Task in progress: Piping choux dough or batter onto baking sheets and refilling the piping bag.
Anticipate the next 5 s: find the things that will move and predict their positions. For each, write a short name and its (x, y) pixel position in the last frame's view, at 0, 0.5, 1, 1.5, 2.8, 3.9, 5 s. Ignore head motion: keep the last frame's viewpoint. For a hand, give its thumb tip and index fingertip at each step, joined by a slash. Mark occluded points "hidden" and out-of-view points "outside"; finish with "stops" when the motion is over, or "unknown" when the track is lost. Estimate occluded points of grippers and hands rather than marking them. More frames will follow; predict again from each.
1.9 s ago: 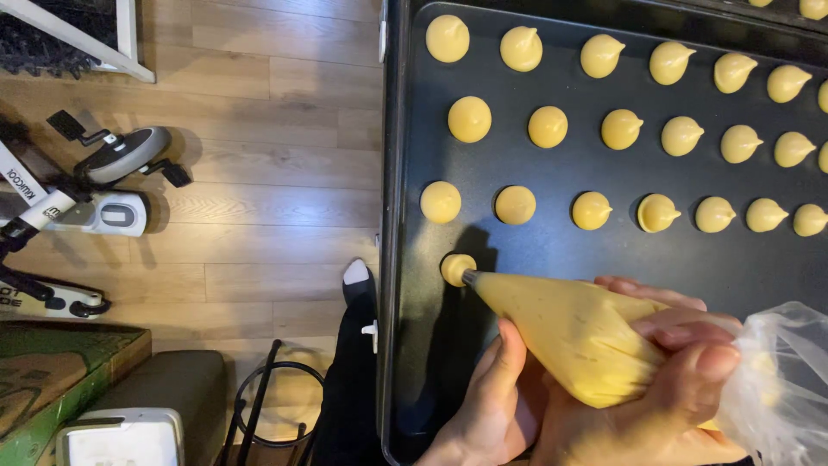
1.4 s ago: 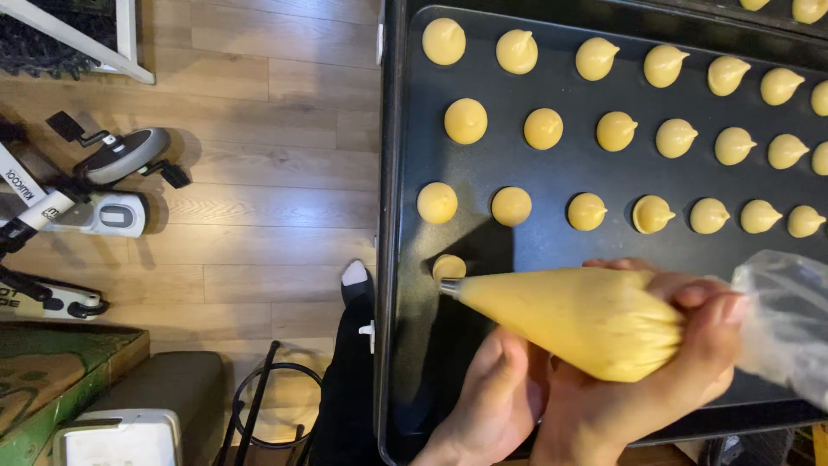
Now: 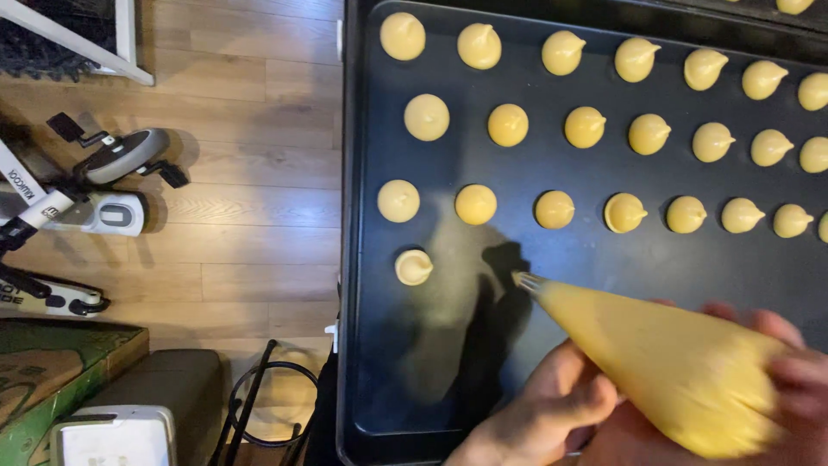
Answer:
piping bag of yellow batter: (679, 369) (628, 339) (638, 345) (656, 327) (696, 357) (776, 372) (737, 352)
left hand: (592, 391)/(654, 318) (555, 337)/(610, 306) (564, 352)/(627, 309) (610, 393)/(635, 298) (645, 356)/(682, 317) (776, 423)/(762, 312) (667, 340)/(705, 323)
right hand: outside/(810, 393) (738, 372)/(666, 362) (766, 388)/(670, 382) (800, 342)/(725, 335) outside/(737, 397) outside/(761, 369) outside/(775, 393)

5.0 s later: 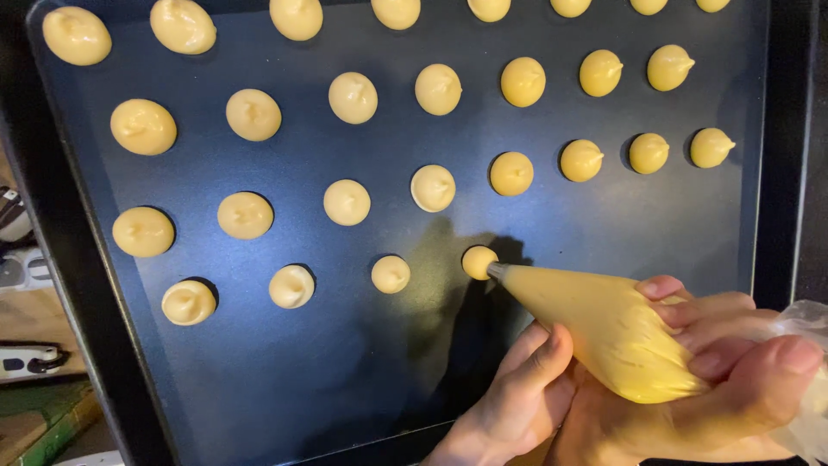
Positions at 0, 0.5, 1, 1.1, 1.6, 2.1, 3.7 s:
piping bag of yellow batter: (627, 337) (649, 313) (707, 356) (686, 337) (664, 331) (664, 320) (698, 328)
left hand: (554, 336)/(614, 297) (589, 367)/(639, 273) (701, 416)/(737, 292) (625, 334)/(685, 294) (590, 323)/(649, 299) (594, 326)/(647, 288) (635, 316)/(695, 297)
right hand: (781, 373)/(666, 381) (822, 316)/(726, 339) (812, 375)/(781, 371) (805, 374)/(769, 369) outside/(721, 378) outside/(731, 362) outside/(766, 373)

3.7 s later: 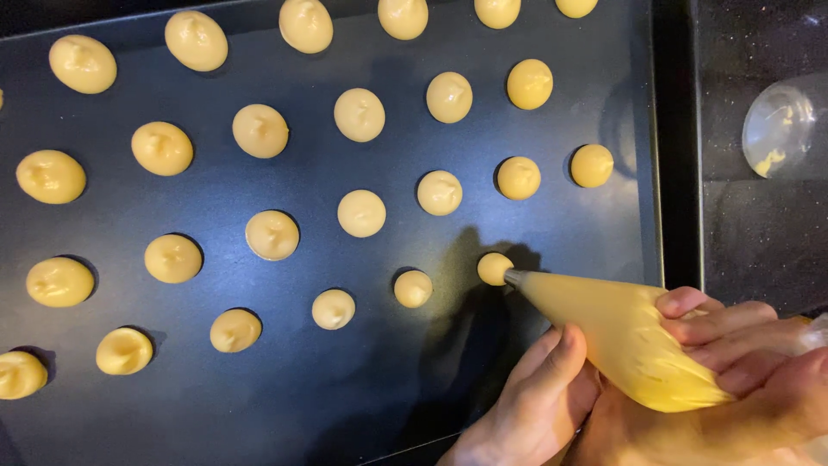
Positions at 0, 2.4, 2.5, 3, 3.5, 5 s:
piping bag of yellow batter: (637, 342) (708, 310) (701, 305) (778, 395) outside outside
left hand: (565, 334)/(640, 305) (706, 351)/(712, 279) (704, 347)/(705, 278) outside/(766, 332) unknown
right hand: (810, 374)/(709, 387) outside/(806, 354) outside/(794, 335) outside outside outside

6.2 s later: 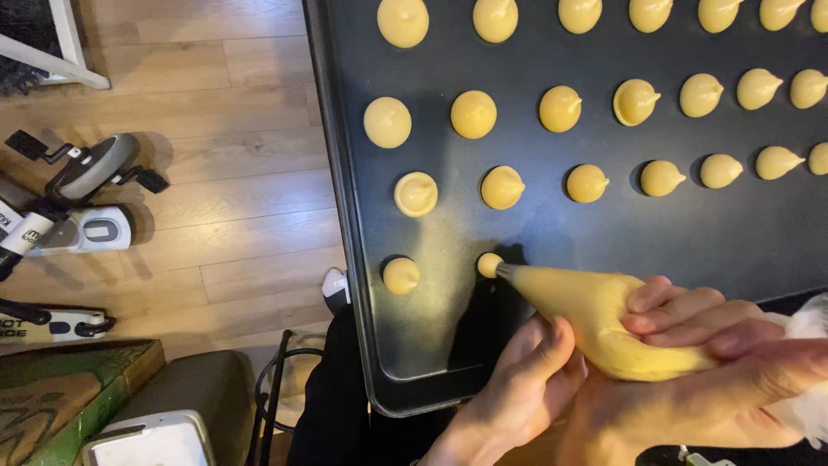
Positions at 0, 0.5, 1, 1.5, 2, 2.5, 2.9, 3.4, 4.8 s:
piping bag of yellow batter: (621, 326) (617, 321) (623, 312) (689, 325) (671, 315) (671, 302) (673, 291) (711, 300) (756, 301)
left hand: (554, 326)/(606, 293) (556, 330)/(604, 282) (585, 345)/(618, 273) (642, 331)/(686, 278) (613, 311)/(656, 285) (627, 318)/(655, 273) (656, 325)/(652, 258) (674, 302)/(709, 282) (749, 314)/(742, 259)
right hand: (806, 380)/(691, 365) (821, 369)/(705, 356) (826, 344)/(711, 333) outside/(786, 367) outside/(750, 352) outside/(766, 325) outside/(768, 310) outside/(823, 333) outside

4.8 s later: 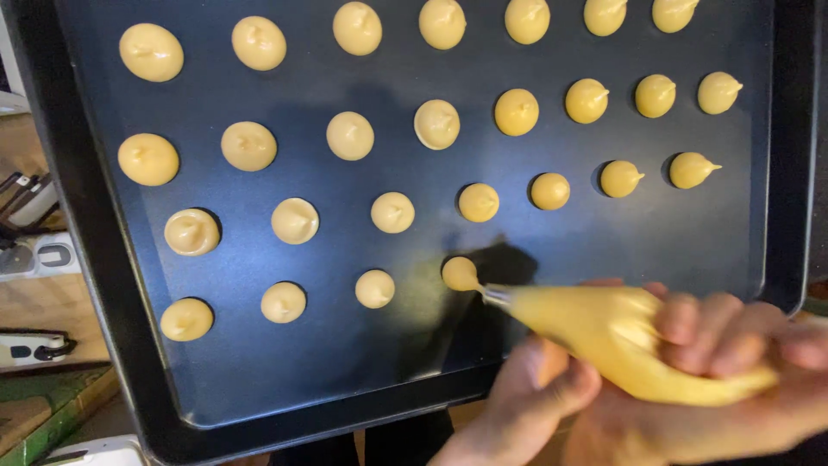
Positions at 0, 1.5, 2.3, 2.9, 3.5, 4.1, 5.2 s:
piping bag of yellow batter: (627, 337) (649, 305) (672, 297) (671, 297) (688, 292) (703, 294) (719, 285)
left hand: (579, 361)/(617, 290) (612, 343)/(642, 267) (634, 300)/(673, 284) (638, 303)/(677, 279) (698, 320)/(701, 275) (671, 293)/(709, 289) (732, 310)/(726, 280)
right hand: outside/(754, 364) outside/(752, 319) outside/(793, 320) outside/(806, 319) outside outside outside

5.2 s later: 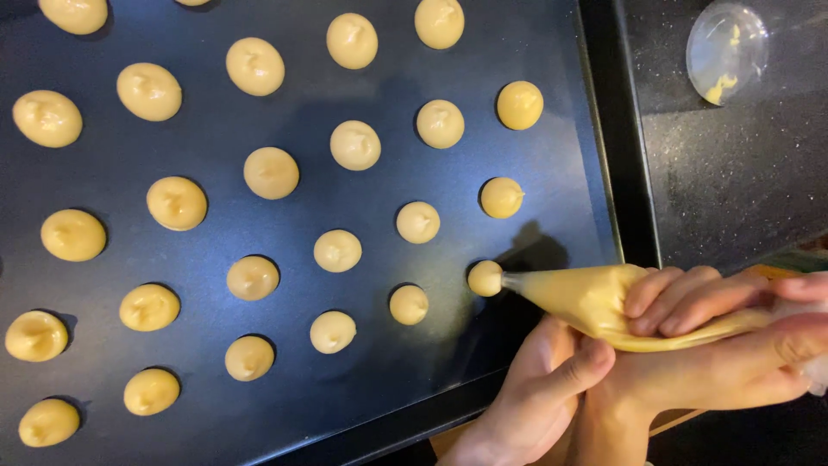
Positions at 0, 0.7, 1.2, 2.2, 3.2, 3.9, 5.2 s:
piping bag of yellow batter: (611, 306) (659, 296) (670, 307) outside hidden outside outside
left hand: (595, 352)/(623, 295) (628, 306)/(674, 294) (645, 317)/(690, 303) (750, 457)/(678, 356) unknown
right hand: outside/(777, 297) (779, 345)/(731, 323) (799, 367)/(758, 335) outside unknown

